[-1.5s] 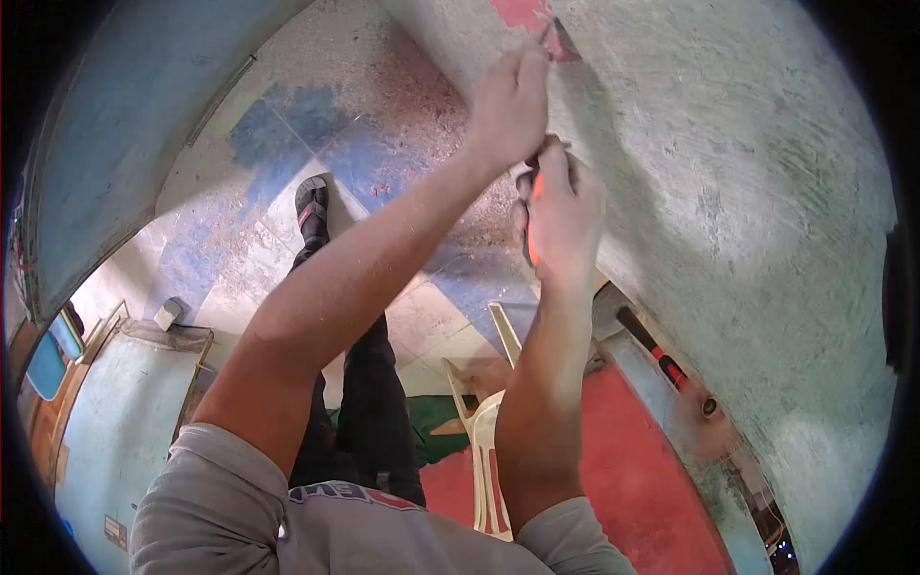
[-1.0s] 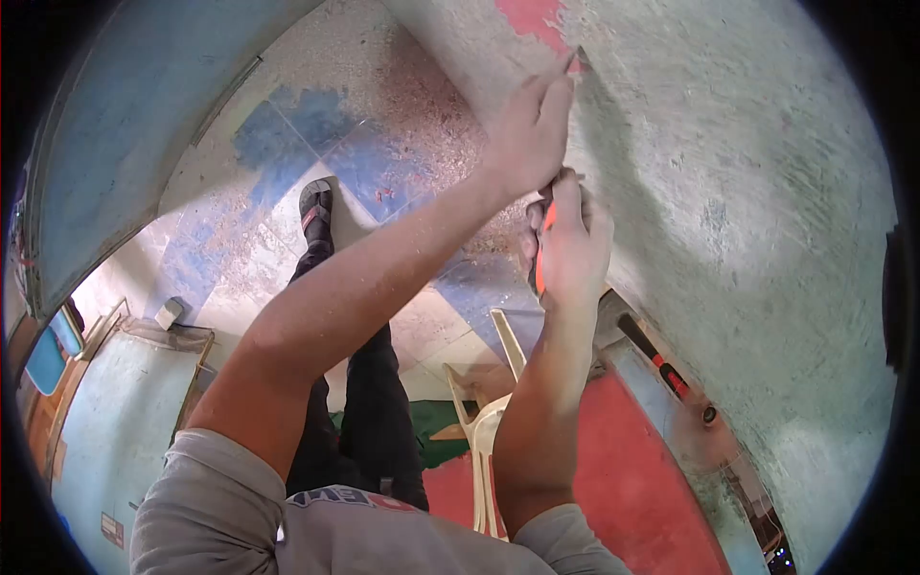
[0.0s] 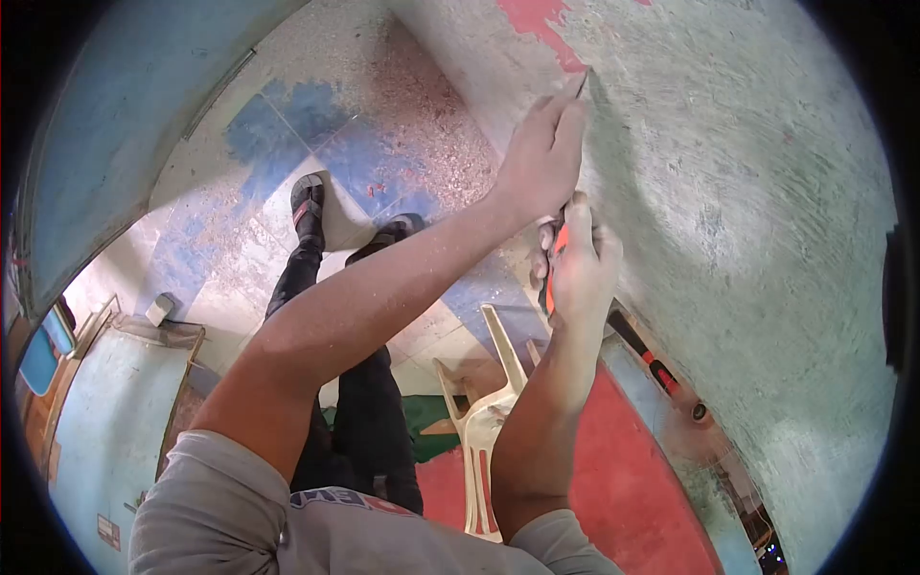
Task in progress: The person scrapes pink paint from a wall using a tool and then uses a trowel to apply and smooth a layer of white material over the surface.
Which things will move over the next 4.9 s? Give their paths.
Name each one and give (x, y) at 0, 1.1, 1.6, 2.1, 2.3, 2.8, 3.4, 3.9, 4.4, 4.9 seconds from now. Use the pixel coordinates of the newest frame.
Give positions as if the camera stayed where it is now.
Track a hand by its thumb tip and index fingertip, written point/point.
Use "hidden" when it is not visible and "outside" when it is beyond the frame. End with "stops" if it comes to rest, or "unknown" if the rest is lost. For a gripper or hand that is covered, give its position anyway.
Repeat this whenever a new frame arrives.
metal scraper with orange and black handle: (559, 233) (566, 237) (540, 188) (557, 239) (534, 175) (552, 220) (544, 187) (562, 227) (561, 217) (549, 183)
left hand: (568, 105)/(570, 86) (574, 117)/(576, 92) (546, 89)/(551, 82) (565, 117)/(570, 106) (538, 74)/(542, 57) (557, 112)/(559, 117) (539, 90)/(553, 94) (559, 112)/(570, 118) (563, 104)/(570, 102) (539, 80)/(541, 71)
right hand: (578, 194)/(544, 210) (578, 197)/(553, 217) (555, 161)/(532, 184) (569, 204)/(543, 222) (551, 152)/(530, 174) (564, 188)/(539, 207) (559, 164)/(540, 189) (576, 187)/(553, 216) (584, 183)/(551, 211) (557, 155)/(541, 177)

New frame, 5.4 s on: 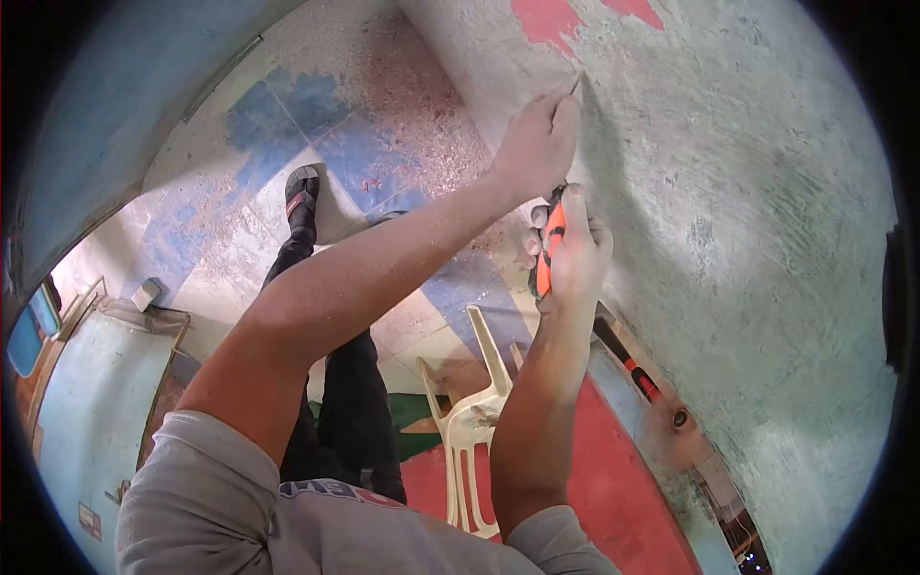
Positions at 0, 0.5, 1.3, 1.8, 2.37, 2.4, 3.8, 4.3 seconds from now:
metal scraper with orange and black handle: (556, 216) (534, 167) (550, 191) (542, 176) (573, 236) (575, 242) (557, 209) (541, 169)
left hand: (557, 94)/(562, 107) (530, 72)/(543, 94) (549, 83)/(553, 72) (538, 80)/(543, 82) (576, 113)/(582, 107) (582, 122)/(588, 117) (559, 86)/(561, 95) (542, 68)/(550, 77)
right hand: (582, 175)/(549, 209) (547, 138)/(529, 160) (571, 163)/(543, 187) (557, 151)/(534, 176) (597, 198)/(567, 227) (601, 211)/(570, 238) (581, 165)/(552, 199) (563, 142)/(539, 172)

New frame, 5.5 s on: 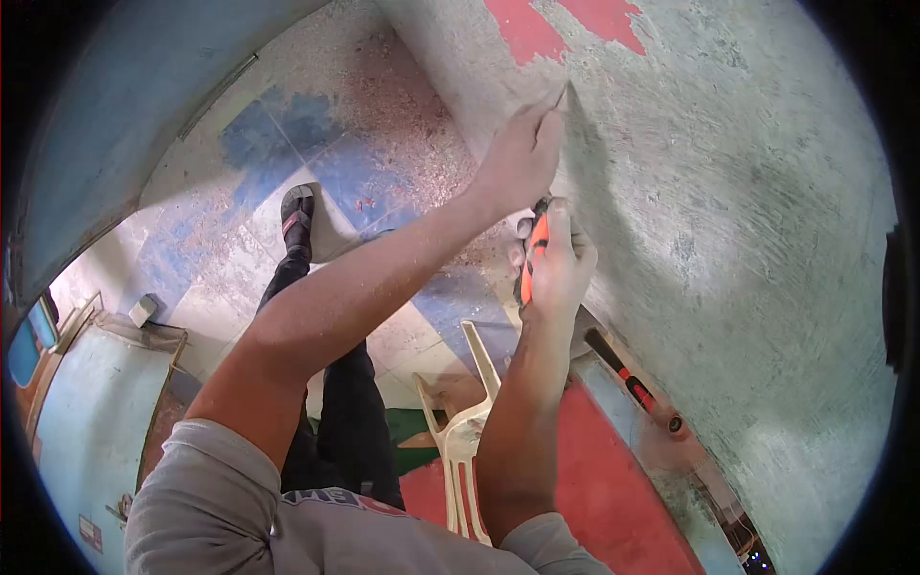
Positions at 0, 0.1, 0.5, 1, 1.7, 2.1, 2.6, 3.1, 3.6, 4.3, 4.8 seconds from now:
metal scraper with orange and black handle: (540, 226) (537, 207) (532, 210) (547, 218) (549, 234) (533, 191) (538, 212) (534, 196) (517, 172) (543, 208) (563, 258)
left hand: (543, 115)/(549, 100) (538, 99)/(544, 84) (543, 100)/(550, 113) (547, 101)/(550, 113) (554, 127)/(556, 128) (529, 101)/(537, 101) (533, 109)/(537, 113) (527, 105)/(533, 112) (501, 86)/(512, 94) (532, 114)/(539, 133) (564, 146)/(569, 153)
right hand: (559, 184)/(534, 216) (559, 177)/(536, 212) (555, 183)/(529, 211) (564, 192)/(535, 201) (568, 210)/(545, 231) (546, 169)/(530, 188) (551, 177)/(532, 206) (552, 167)/(529, 189) (531, 143)/(512, 169) (560, 181)/(541, 208) (580, 219)/(559, 253)

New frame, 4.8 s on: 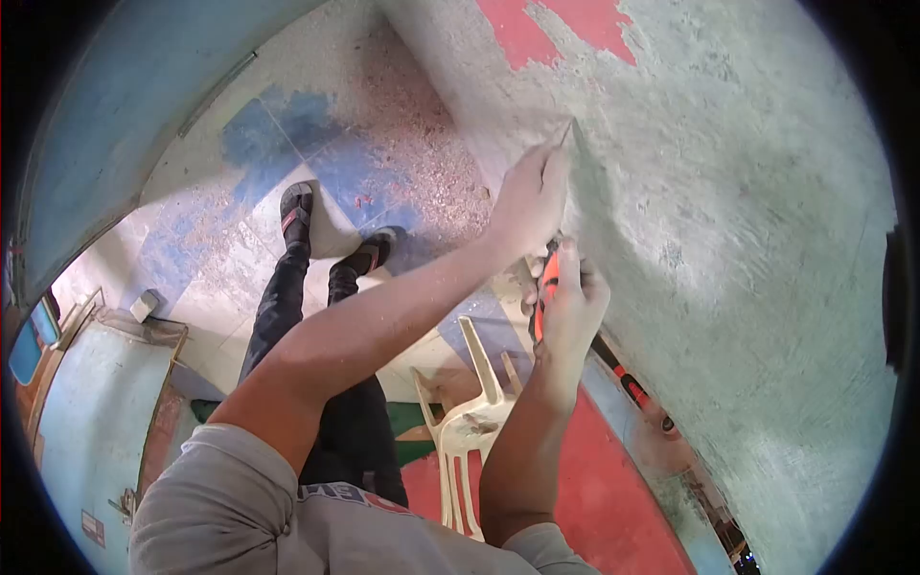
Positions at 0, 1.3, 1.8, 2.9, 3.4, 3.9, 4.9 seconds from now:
metal scraper with orange and black handle: (551, 264) (545, 209) (544, 232) (557, 243) (573, 250) (508, 337) (301, 499)
left hand: (554, 154)/(560, 159) (536, 102)/(543, 99) (547, 116)/(553, 99) (559, 115)/(565, 132) (574, 119)/(585, 121) (394, 171)/(392, 143) (75, 335)/(88, 269)
right hand: (568, 227)/(546, 260) (569, 192)/(548, 220) (567, 204)/(538, 227) (575, 201)/(550, 228) (600, 228)/(571, 250) (499, 377)/(496, 381) (295, 503)/(289, 501)

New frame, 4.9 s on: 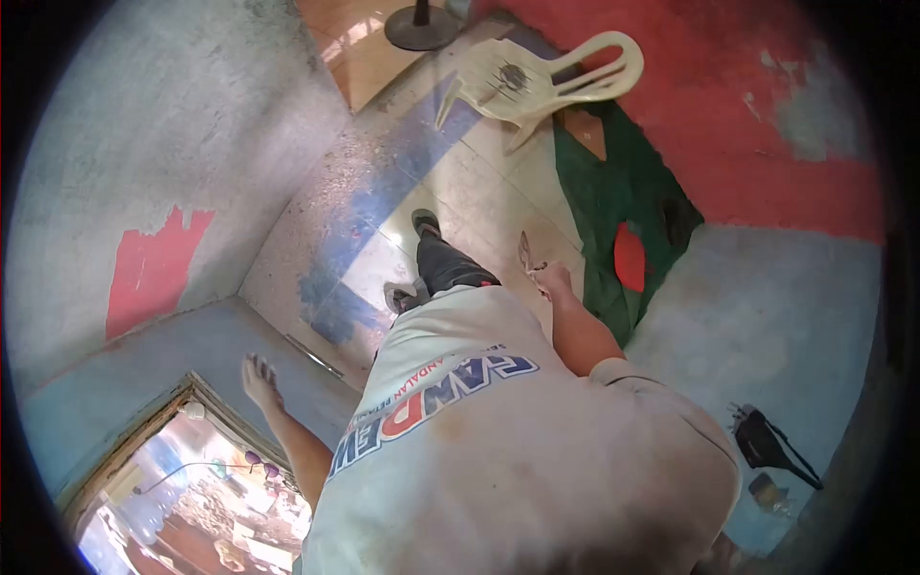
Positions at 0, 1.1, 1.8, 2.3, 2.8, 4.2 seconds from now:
metal scraper with orange and black handle: (528, 262) (596, 275) (596, 235) (644, 214) (628, 182) (353, 229)
left hand: (250, 359)/(248, 354) (401, 309)/(393, 306) (403, 315)/(397, 316) (521, 249)/(507, 251) (494, 246)/(478, 250) (424, 392)/(428, 387)
right hand: (531, 270)/(537, 276) (595, 287)/(596, 293) (598, 244)/(601, 254) (654, 223)/(656, 227) (635, 195)/(639, 199) (365, 228)/(364, 211)

